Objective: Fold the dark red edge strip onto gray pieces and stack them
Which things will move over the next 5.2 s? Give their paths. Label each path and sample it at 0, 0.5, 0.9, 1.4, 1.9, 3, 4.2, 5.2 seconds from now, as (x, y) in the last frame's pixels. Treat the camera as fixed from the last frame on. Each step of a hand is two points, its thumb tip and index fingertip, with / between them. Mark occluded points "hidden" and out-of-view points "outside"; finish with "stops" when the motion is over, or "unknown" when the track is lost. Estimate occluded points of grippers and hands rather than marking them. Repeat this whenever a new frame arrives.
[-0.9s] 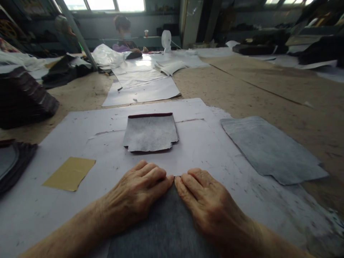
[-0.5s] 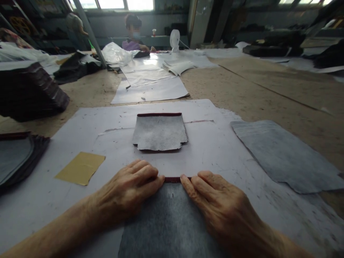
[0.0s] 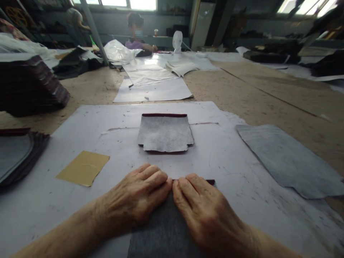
gray piece with dark red folded edge: (175, 226) (172, 227) (173, 220) (171, 221) (171, 221) (149, 201) (187, 189) (167, 135)
left hand: (165, 192)/(173, 189) (146, 190)/(159, 183) (146, 191)/(155, 191) (132, 219)/(148, 198) (130, 219)/(150, 196) (133, 205)/(138, 201) unknown
right hand: (183, 198)/(170, 188) (181, 197)/(164, 183) (164, 192)/(154, 190) (167, 188)/(146, 179) (167, 190)/(142, 180) unknown

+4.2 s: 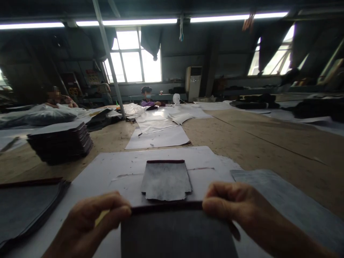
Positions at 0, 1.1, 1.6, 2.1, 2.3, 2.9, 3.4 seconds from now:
gray piece with dark red folded edge: (175, 238) (167, 182) stops
plain gray fabric piece: (293, 201) (293, 201) (293, 201) (282, 199) (277, 196) (278, 201) (275, 201)
right hand: (199, 198)/(210, 212) (180, 159)/(182, 161) (218, 170)/(217, 169) (304, 237)/(272, 214) (301, 224)/(280, 214) (294, 223)/(290, 226) (287, 222)/(288, 224)

